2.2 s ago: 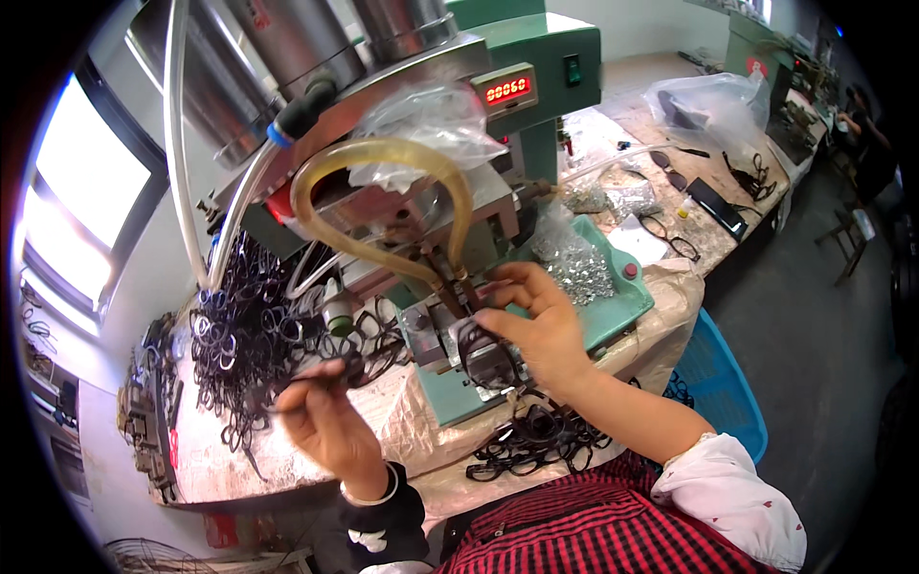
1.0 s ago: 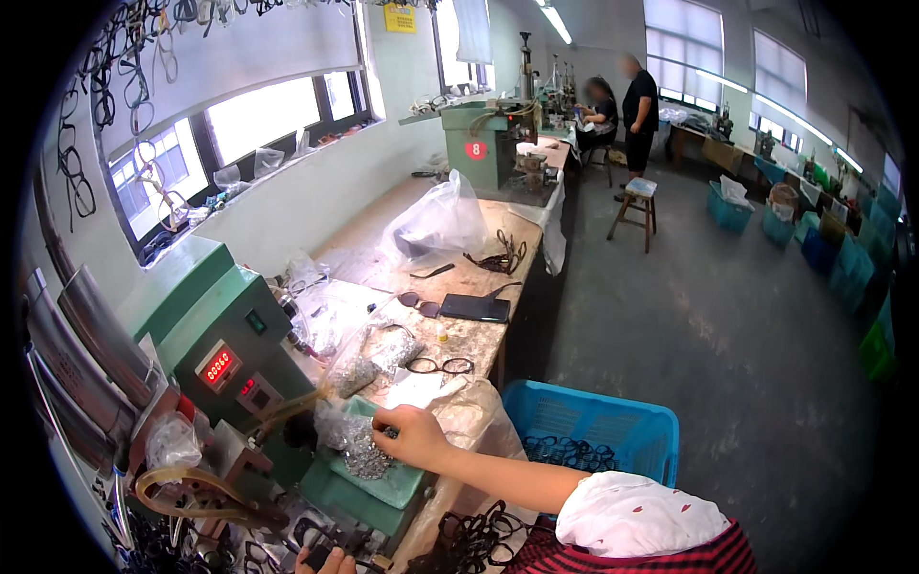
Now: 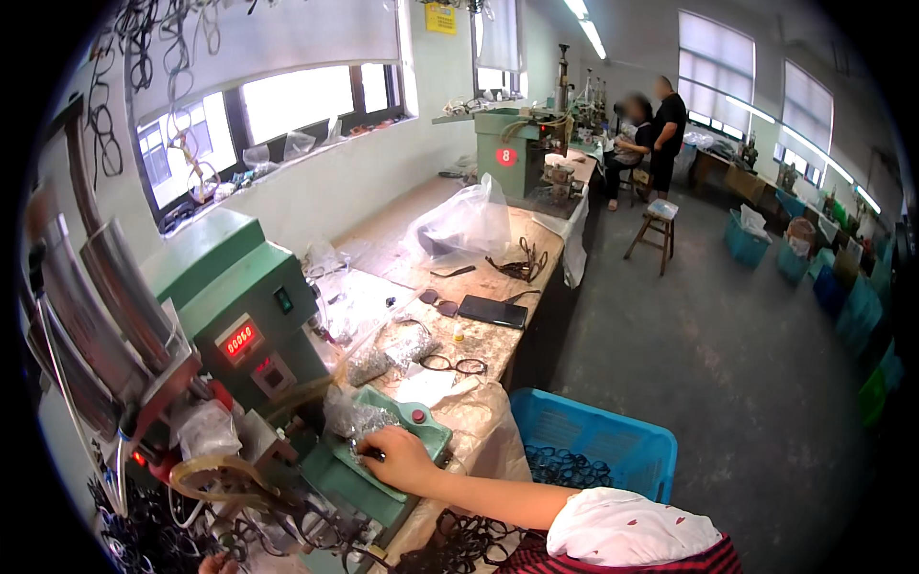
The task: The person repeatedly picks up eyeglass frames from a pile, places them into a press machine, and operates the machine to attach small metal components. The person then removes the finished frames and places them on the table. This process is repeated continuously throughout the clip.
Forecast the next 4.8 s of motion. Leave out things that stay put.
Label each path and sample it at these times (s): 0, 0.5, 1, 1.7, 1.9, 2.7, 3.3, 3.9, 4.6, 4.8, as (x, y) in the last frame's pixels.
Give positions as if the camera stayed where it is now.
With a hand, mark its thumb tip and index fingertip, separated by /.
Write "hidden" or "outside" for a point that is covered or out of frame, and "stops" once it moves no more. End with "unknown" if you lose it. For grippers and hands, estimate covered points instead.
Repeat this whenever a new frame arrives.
dark eyeglass frame: hidden hidden outside (363, 528) (363, 530) (366, 531) (366, 531) (366, 531) hidden hidden
dark eyeglass frame: hidden hidden hidden hidden hidden hidden (225, 544) (241, 567) (372, 536) (374, 536)
small black pad: hidden hidden (266, 528) hidden hidden hidden (224, 536) (257, 538) (335, 522) (337, 527)
left hand: (243, 564)/(239, 558) (245, 566)/(215, 540) (243, 551)/(220, 523) (358, 511)/(378, 518) (354, 512)/(376, 518) (248, 569)/(250, 563) (242, 552)/(238, 544) (239, 563)/(231, 554) (373, 536)/(368, 525) (385, 545)/(370, 532)
right hand: (375, 457)/(372, 450) (344, 477)/(339, 463) (325, 482)/(320, 449) (392, 410)/(383, 376) (423, 428)/(420, 420) (401, 441)/(396, 433) (358, 476)/(346, 460) (322, 490)/(314, 453) (422, 439)/(416, 426) (420, 446)/(420, 438)

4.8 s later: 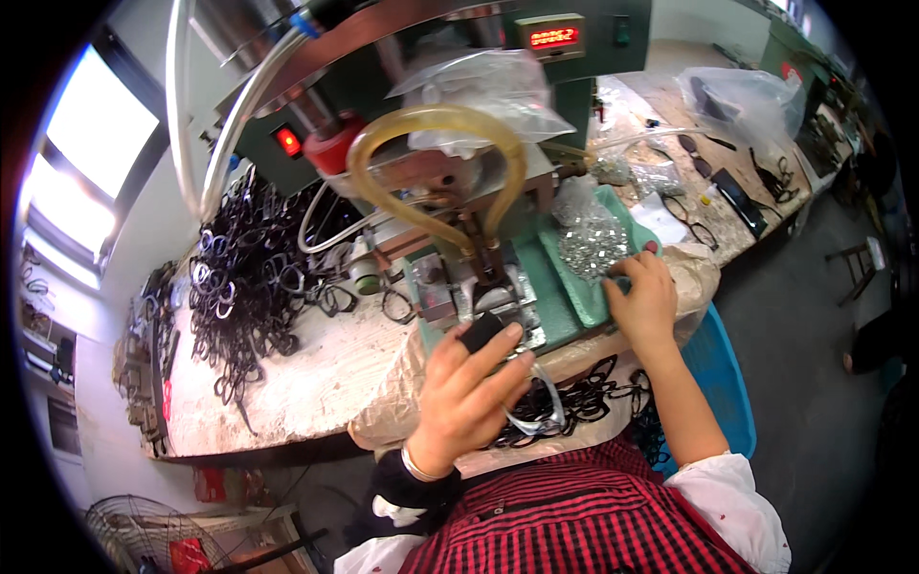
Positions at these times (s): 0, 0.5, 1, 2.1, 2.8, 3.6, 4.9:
dark eyeglass frame: hidden hidden (349, 304) (518, 358) (513, 357) (513, 357) hidden
dark eyeglass frame: hidden hidden hidden hidden hidden (343, 306) (522, 365)
small black pad: (482, 333) hidden hidden (494, 328) (365, 362) hidden (493, 327)
left hand: (522, 381)/(522, 360) (371, 284)/(342, 280) (355, 299)/(357, 297) (515, 365)/(527, 354) (422, 373)/(400, 354) (344, 307)/(342, 315) (518, 372)/(532, 353)
right hand: (614, 283)/(620, 275) (603, 265)/(604, 254) (598, 296)/(595, 277) (627, 270)/(621, 245) (619, 282)/(624, 280) (578, 281)/(575, 267) (616, 287)/(622, 282)

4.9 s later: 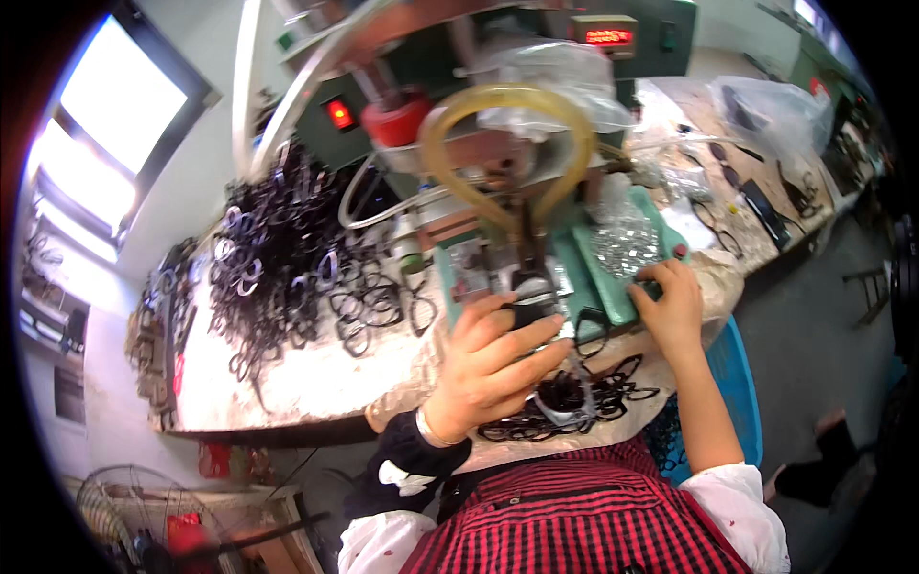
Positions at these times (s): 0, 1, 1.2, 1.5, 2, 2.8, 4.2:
dark eyeglass frame: hidden (346, 302) (369, 286) (366, 301) (542, 342) (555, 345) (555, 345)
small black pad: (527, 316) (340, 291) (358, 294) (395, 299) (523, 317) (352, 377) (327, 279)
left hand: (548, 363)/(564, 344) (344, 312)/(341, 306) (368, 294)/(367, 292) (364, 319)/(365, 302) (536, 364)/(551, 346) (395, 412)/(383, 389) (340, 300)/(343, 288)
right hand: (643, 287)/(650, 282) (651, 300)/(654, 289) (568, 260)/(571, 238) (548, 265)/(562, 217) (595, 264)/(600, 207) (640, 283)/(646, 276) (602, 280)/(599, 266)

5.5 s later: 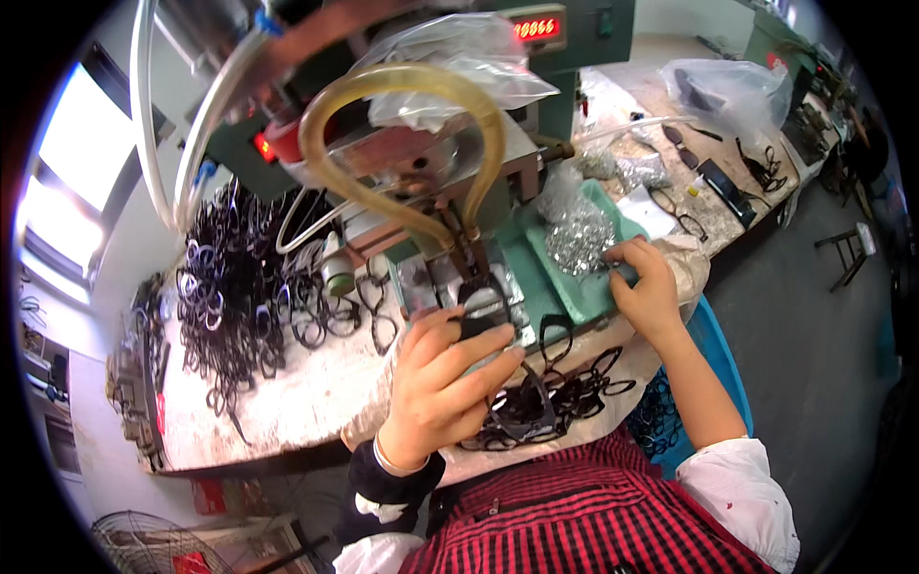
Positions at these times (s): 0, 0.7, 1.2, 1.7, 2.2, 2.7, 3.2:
tortoiseshell eyeglass frame: hidden hidden (295, 332) (337, 364) (323, 364) (281, 403) (273, 331)
small black pad: (480, 330) hidden hidden (382, 343) (411, 342) (383, 349) (360, 289)
left hand: (496, 375)/(517, 351) (289, 340)/(286, 328) (307, 334)/(307, 330) (297, 346)/(329, 334) (294, 342)/(334, 326) (252, 393)/(290, 353) (258, 305)/(292, 282)
right hand: (619, 271)/(614, 256) (595, 268)/(596, 253) (611, 299)/(613, 286) (492, 274)/(503, 230) (471, 286)/(488, 233) (498, 276)/(497, 263) (482, 281)/(497, 223)

